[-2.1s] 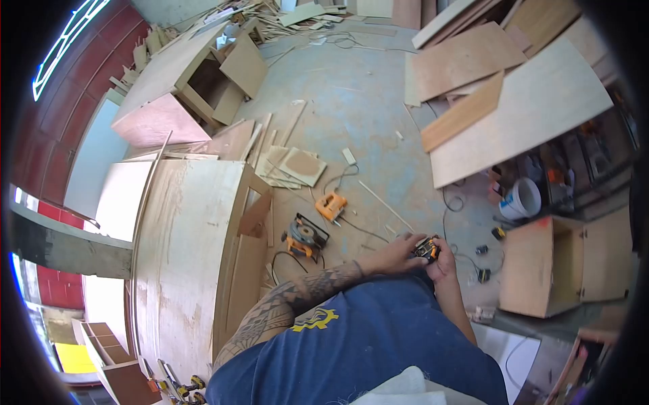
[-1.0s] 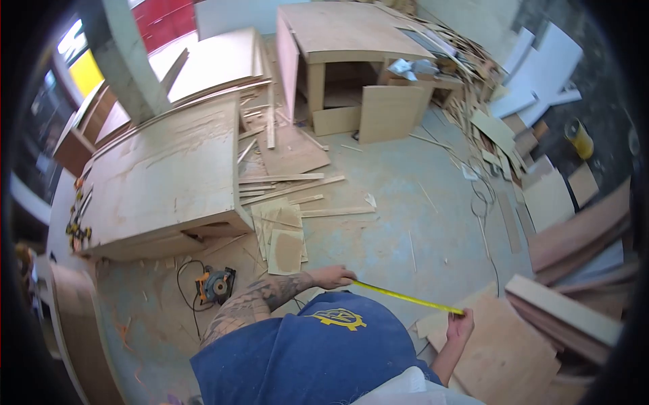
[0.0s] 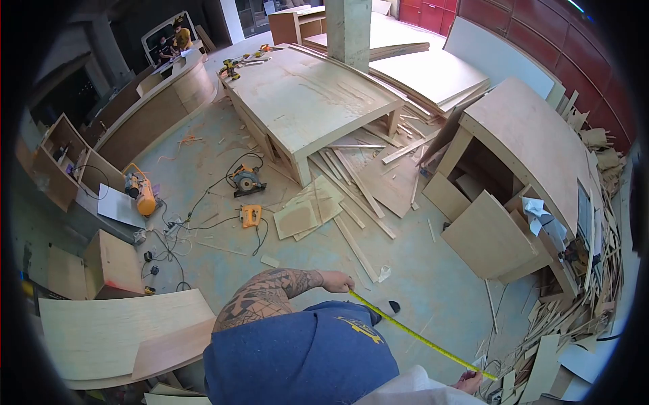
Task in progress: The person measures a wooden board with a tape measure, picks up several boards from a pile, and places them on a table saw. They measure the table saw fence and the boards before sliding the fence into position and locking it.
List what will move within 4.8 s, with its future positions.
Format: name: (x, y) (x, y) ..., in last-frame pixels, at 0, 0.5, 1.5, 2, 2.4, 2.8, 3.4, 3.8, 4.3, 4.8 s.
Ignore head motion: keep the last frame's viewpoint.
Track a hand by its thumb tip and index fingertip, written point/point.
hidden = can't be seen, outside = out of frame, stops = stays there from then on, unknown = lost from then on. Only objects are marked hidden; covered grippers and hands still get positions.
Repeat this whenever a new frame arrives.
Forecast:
yellow tape measure: (347, 288) (450, 286) (551, 272) (574, 243) (578, 230) (574, 221) (576, 206) (575, 204) (579, 205) (580, 208)
long thin wood strip: hidden (597, 262) (603, 251) (590, 219) (589, 186) stops
left hand: (346, 290)/(350, 290) (455, 288)/(451, 288) (553, 271)/(551, 273) (575, 240)/(574, 241) (579, 228)/(577, 230) (576, 220)/(573, 221) (578, 207)/(575, 207) (576, 207)/(574, 207) (581, 207)/(578, 206) (582, 210)/(579, 209)
right hand: (481, 370)/(480, 371) (448, 389)/(440, 390) (585, 288)/(590, 292) (586, 244)/(585, 247) (580, 260)/(575, 263) (590, 285)/(588, 280) (586, 281)/(584, 279) (585, 277)/(584, 271) stops

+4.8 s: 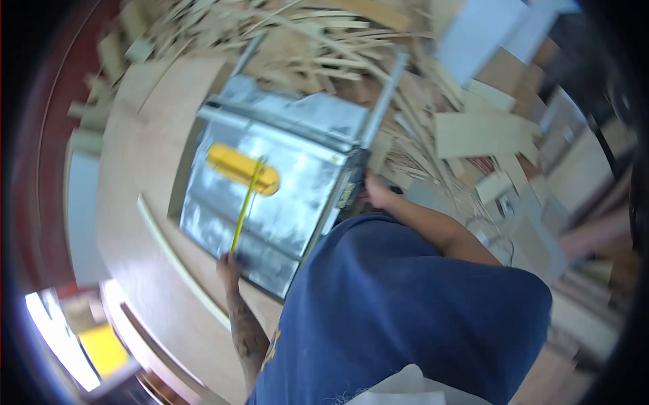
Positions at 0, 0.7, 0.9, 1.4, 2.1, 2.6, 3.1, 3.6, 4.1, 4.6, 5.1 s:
yellow tape measure: (231, 259) (233, 236) (234, 236) (235, 235) (236, 234) (237, 232) (236, 233) (237, 233) (232, 281) (255, 325) (293, 308)
table saw fence: (279, 132) (271, 128) (271, 125) (270, 127) (272, 125) (274, 126) (277, 126) (278, 127) (289, 123) stops
left hand: (232, 250)/(232, 251) (233, 229)/(233, 231) (234, 229)/(235, 230) (234, 230)/(234, 231) (236, 229)/(235, 229) (237, 228)/(237, 229) (237, 226)/(236, 229) (236, 226)/(236, 229) (233, 271)/(226, 271) (247, 292)/(240, 298) (285, 267)/(266, 273)
right hand: (366, 162)/(354, 177) (364, 162)/(358, 176) (366, 162)/(359, 177) (366, 158)/(355, 173) (367, 159)/(358, 175) (367, 161)/(361, 175) (368, 161)/(359, 178) (368, 160)/(360, 179) (374, 141)/(367, 142) (363, 135)/(356, 133) (359, 126)/(355, 128)

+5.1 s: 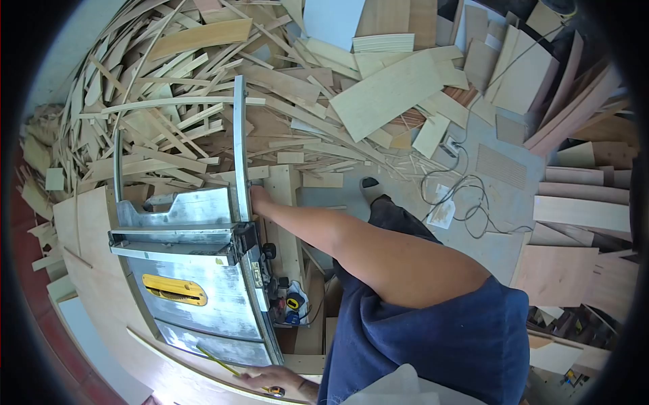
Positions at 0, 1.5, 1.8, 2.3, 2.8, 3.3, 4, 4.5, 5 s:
large plywood sheet: (385, 94) (385, 94) (385, 94) (381, 98) (396, 89) (395, 91) (397, 48) (401, 63) (401, 63)
narrow plywood board: (446, 106) (446, 106) (446, 106) (446, 106) (446, 106) (446, 106) (459, 118) (424, 116) (391, 131)
plywood offcut with white sticker: hidden (429, 104) (429, 104) (427, 107) (428, 111) (433, 110) (416, 99) (416, 99) hidden
left hand: (248, 366)/(240, 371) (382, 140)/(378, 140) (349, 141)/(344, 147) (357, 132)/(351, 142) (357, 97)/(353, 102) (355, 99)/(350, 109) (348, 17)/(338, 20) (399, 101)/(389, 107) (363, 177)/(341, 177)
right hand: (240, 190)/(240, 190) (438, 126)/(439, 133) (437, 113)/(435, 119) (441, 107)/(438, 108) (439, 116)/(434, 115) (443, 114)/(438, 112) (453, 111)/(449, 112) (459, 124)/(455, 125) (423, 121)/(418, 121)

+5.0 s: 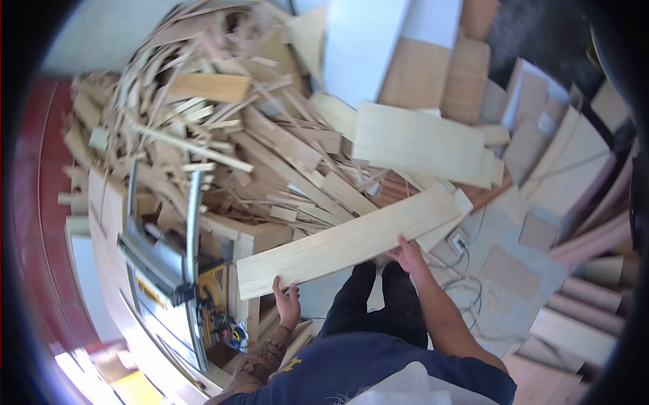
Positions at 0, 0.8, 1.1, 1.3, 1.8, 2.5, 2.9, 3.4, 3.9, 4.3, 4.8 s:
narrow plywood board: (350, 241) (242, 318) (219, 289) (205, 282) (126, 299) (250, 300) (250, 300) (246, 306) (307, 237) (399, 256) (421, 304)
left hand: (294, 282)/(278, 273) (244, 397)/(232, 400) (206, 403)/(203, 403) (180, 387)/(174, 385) (141, 370)/(131, 354) (215, 346)/(221, 338) (211, 343)/(218, 337) (203, 350)/(207, 341) (216, 350)/(223, 328) (289, 310)/(293, 305) (343, 223)/(344, 228)
right hand: (399, 234)/(395, 231) (251, 291)/(247, 275) (182, 294)/(181, 280) (146, 297)/(147, 280) (94, 347)/(94, 330) (286, 360)/(305, 351) (278, 362)/(298, 354) (270, 362)/(292, 356) (337, 355)/(354, 354) (430, 306)/(441, 311) (441, 337)/(445, 352)

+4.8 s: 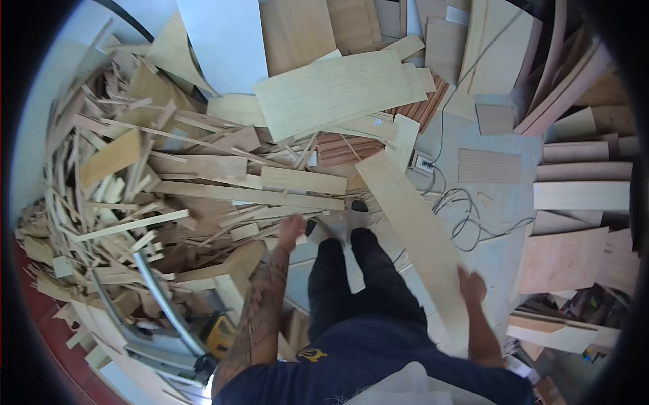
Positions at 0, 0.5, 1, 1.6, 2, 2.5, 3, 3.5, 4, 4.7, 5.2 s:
narrow plywood board: (421, 243) (429, 274) (464, 247) (388, 107) (336, 80) stops
wide plywood board: (416, 85) (361, 115) (349, 106) (284, 236) (253, 298) (268, 312) (274, 316) outside outside (232, 376) (298, 316)
left hand: (299, 212)/(304, 216) (304, 134)/(302, 130) (302, 140)/(305, 138) (269, 307)/(270, 297) outside outside outside outside outside outside (247, 403)/(247, 393)
right hand: (459, 267)/(470, 277) (456, 333)/(460, 348) (468, 315)/(462, 328) (410, 116)/(398, 122) (288, 229)/(296, 210) (346, 294)/(362, 268) (380, 347)/(383, 324) (265, 301)/(271, 298) (184, 312)/(182, 311) (254, 303)/(266, 302) (386, 349)/(404, 328)

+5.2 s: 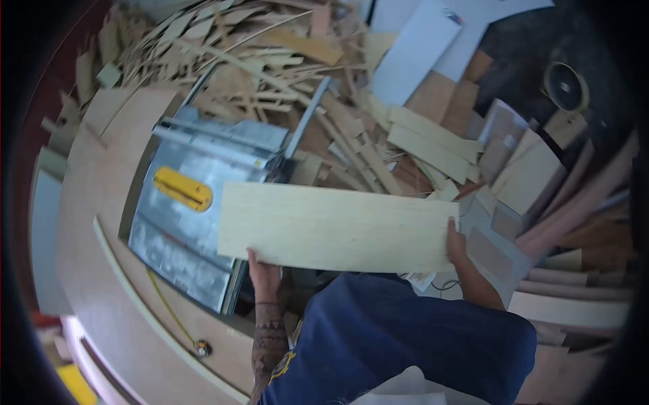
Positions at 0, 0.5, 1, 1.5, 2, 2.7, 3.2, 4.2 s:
wide plywood board: (340, 229) (320, 218) (322, 219) (321, 222) (317, 227) (312, 234) (313, 237) (302, 228)
left hand: (248, 247)/(262, 235) (276, 280)/(287, 277) (272, 278)/(276, 276) (243, 267)/(246, 261) (254, 265)/(271, 259) (271, 242)/(298, 222) (273, 253)/(287, 249) (243, 238)/(244, 246)
right hand: (449, 216)/(449, 233) (437, 234)/(434, 237) (437, 237)/(432, 243) (440, 255)/(433, 260) (435, 256)/(428, 262) (460, 261)/(438, 277) (428, 259)/(430, 269) (410, 260)/(412, 256)

